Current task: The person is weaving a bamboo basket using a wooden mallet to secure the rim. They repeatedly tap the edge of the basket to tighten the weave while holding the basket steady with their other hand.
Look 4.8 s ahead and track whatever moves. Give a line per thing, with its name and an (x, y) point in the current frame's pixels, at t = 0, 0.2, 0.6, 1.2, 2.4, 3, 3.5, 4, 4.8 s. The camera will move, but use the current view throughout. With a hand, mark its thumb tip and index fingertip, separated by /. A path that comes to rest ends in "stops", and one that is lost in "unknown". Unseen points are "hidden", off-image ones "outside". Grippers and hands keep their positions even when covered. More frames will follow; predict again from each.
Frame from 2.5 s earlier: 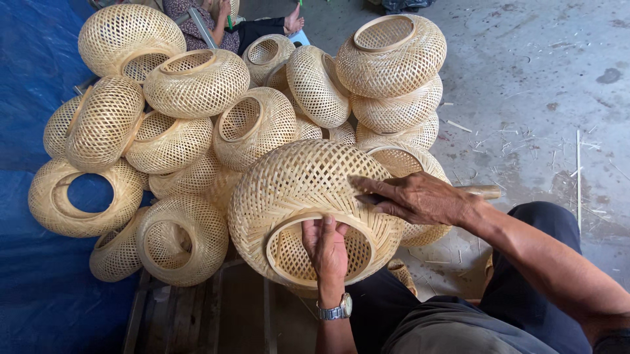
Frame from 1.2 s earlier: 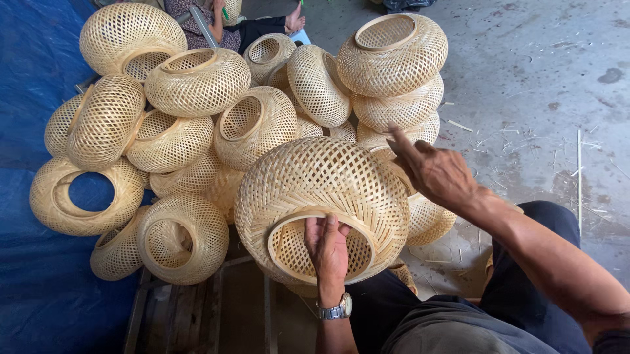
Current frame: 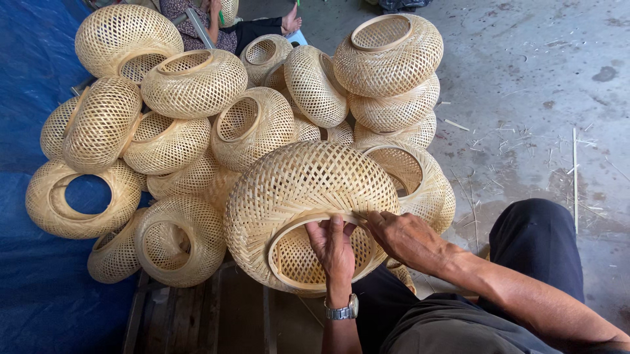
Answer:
round woven bamboo basket: (310, 214) (310, 215) (308, 217) (309, 216) (310, 215) (316, 213) (319, 212) (329, 207) (334, 205)
knife with long wooden handle: (418, 248) (418, 247) (415, 258) (416, 255) (425, 261) (423, 216) (428, 206) (400, 171) (397, 168)
left hand: (334, 219)/(316, 200) (335, 220)/(318, 202) (334, 221)/(316, 202) (344, 220)/(310, 201) (338, 222)/(324, 206) (338, 219)/(328, 210) (344, 220)/(328, 202) (356, 216)/(339, 192) (360, 217)/(344, 190)
right hand: (367, 232)/(375, 222) (370, 229)/(374, 220) (369, 220)/(368, 227) (369, 218)/(367, 229) (378, 235)/(369, 230) (387, 198)/(382, 176) (384, 201)/(372, 180) (370, 218)/(345, 208) (369, 218)/(350, 205)

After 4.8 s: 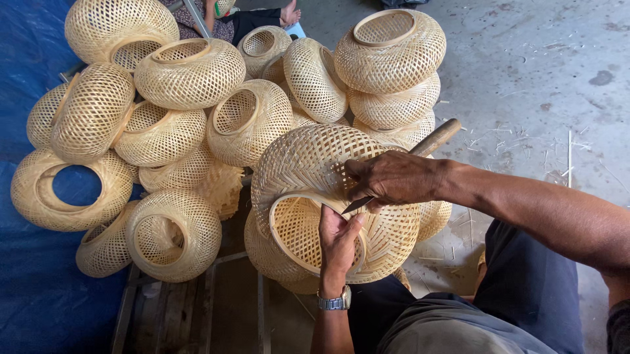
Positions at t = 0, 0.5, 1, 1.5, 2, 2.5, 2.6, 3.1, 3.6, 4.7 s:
knife with long wooden handle: (402, 167) (406, 170) (437, 189) (448, 196) (440, 197) (442, 199) (442, 196) (438, 190) (429, 190) (425, 185)
left hand: (362, 215)/(345, 188) (358, 216)/(345, 195) (351, 211)/(349, 205) (338, 199)/(335, 184) (355, 214)/(336, 190) (360, 213)/(355, 204) (360, 214)/(355, 203) (358, 216)/(354, 201) (362, 216)/(359, 203) (360, 220)/(350, 209)
right hand: (372, 217)/(352, 203) (369, 210)/(350, 196) (387, 185)/(381, 149) (398, 186)/(396, 156) (388, 199)/(382, 161) (394, 221)/(373, 201) (395, 222)/(372, 203) (395, 217)/(365, 199) (391, 234)/(364, 205) (388, 220)/(369, 192)

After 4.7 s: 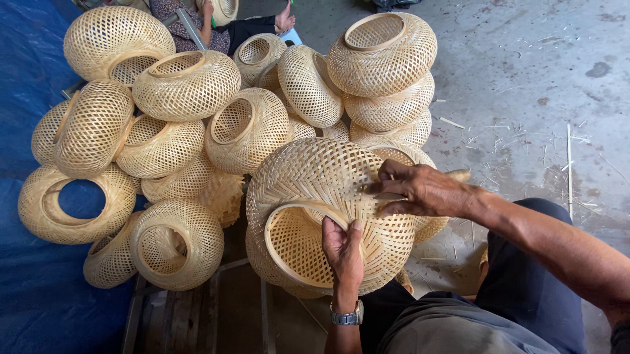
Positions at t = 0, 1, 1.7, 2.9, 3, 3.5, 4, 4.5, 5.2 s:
round woven bamboo basket: (330, 215) (334, 215) (334, 213) (309, 220) stops
knife with long wooden handle: (418, 187) (410, 182) (449, 198) (412, 236) (414, 236) (420, 239) (430, 250) (418, 245) (415, 239)
left hand: (356, 223)/(347, 213) (359, 229)/(344, 203) (357, 225)/(337, 200) (352, 221)/(327, 202) (352, 222)/(329, 203) (356, 223)/(337, 207) (361, 222)/(341, 207) (352, 228)/(335, 207) (354, 224)/(341, 206)
right hand: (383, 223)/(364, 196) (385, 229)/(350, 200) (405, 179)/(397, 168) (377, 214)/(377, 229) (374, 215)/(375, 230) (374, 217)/(378, 232) (371, 219)/(378, 240) (371, 225)/(365, 225) (379, 226)/(382, 219)

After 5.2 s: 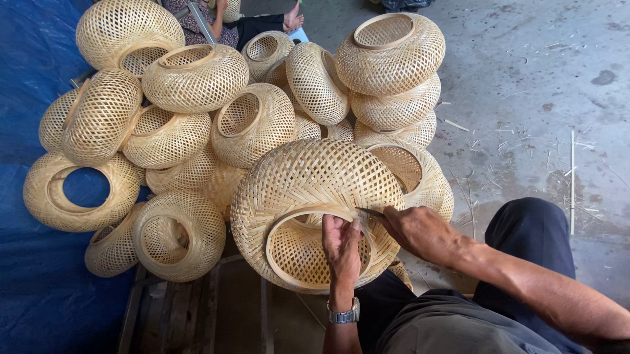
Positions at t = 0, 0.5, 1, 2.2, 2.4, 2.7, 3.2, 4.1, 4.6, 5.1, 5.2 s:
round woven bamboo basket: (317, 214) (319, 214) (330, 211) (335, 210) stops
knife with long wooden handle: (418, 238) (432, 223) (435, 188) (422, 189) (421, 186) (421, 181) (410, 184) (450, 186) stops
left hand: (357, 221)/(345, 203) (354, 222)/(340, 204) (354, 216)/(346, 209) (366, 216)/(353, 204) (369, 217)/(355, 201) (368, 219)/(357, 202) (364, 220)/(356, 205) (369, 217)/(360, 204) (370, 219)/(358, 201) (371, 220)/(360, 203) (371, 220)/(362, 205)
right hand: (382, 224)/(386, 217) (387, 212)/(381, 195) (382, 208)/(366, 174) (386, 215)/(363, 199) (387, 221)/(365, 207) (388, 226)/(364, 203) (380, 223)/(358, 209) (392, 214)/(367, 186) (390, 210)/(358, 188) (390, 210)/(356, 192) (396, 204)/(361, 193)

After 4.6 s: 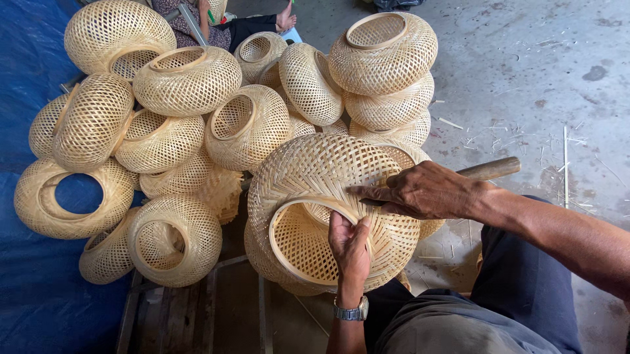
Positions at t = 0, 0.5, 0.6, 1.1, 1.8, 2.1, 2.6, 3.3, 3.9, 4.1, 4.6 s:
round woven bamboo basket: (333, 211) (334, 211) (334, 211) (334, 212) (339, 211) (340, 209) (309, 195) (315, 208) (308, 213) stops
knife with long wooden handle: (441, 183) (445, 182) (444, 183) (436, 176) (429, 176) (430, 174) (439, 195) (435, 200) (430, 222) (427, 222) (430, 199)
left hand: (366, 219)/(353, 201) (367, 220)/(356, 203) (368, 219)/(358, 205) (365, 220)/(358, 206) (346, 211)/(348, 212) (328, 210)/(337, 201) (329, 205)/(324, 188) (330, 205)/(326, 191) (319, 204)/(312, 191) (321, 204)/(315, 190) (338, 215)/(332, 197)
right hand: (386, 209)/(353, 188) (386, 210)/(352, 192) (392, 203)/(357, 193) (388, 191)/(358, 175) (385, 172)/(376, 149) (387, 168)/(378, 146) (392, 191)/(378, 169) (381, 217)/(344, 203) (376, 233)/(357, 194) (372, 235)/(352, 202) (378, 183)/(381, 152)

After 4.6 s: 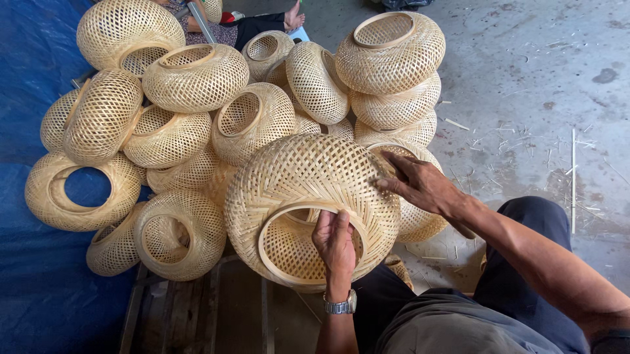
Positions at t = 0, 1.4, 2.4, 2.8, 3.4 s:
round woven bamboo basket: (312, 210) (322, 209) (322, 211) (321, 212) (325, 200)
knife with long wooden handle: (433, 199) (438, 176) (430, 204) (424, 207) (437, 199)
left hand: (341, 213)/(335, 195) (352, 217)/(339, 202) (351, 223)/(333, 201) (341, 220)/(327, 203) (333, 216)/(347, 200)
right hand: (381, 182)/(385, 151) (388, 216)/(357, 191) (387, 209)/(378, 173) (380, 215)/(382, 184) (391, 209)/(395, 149)

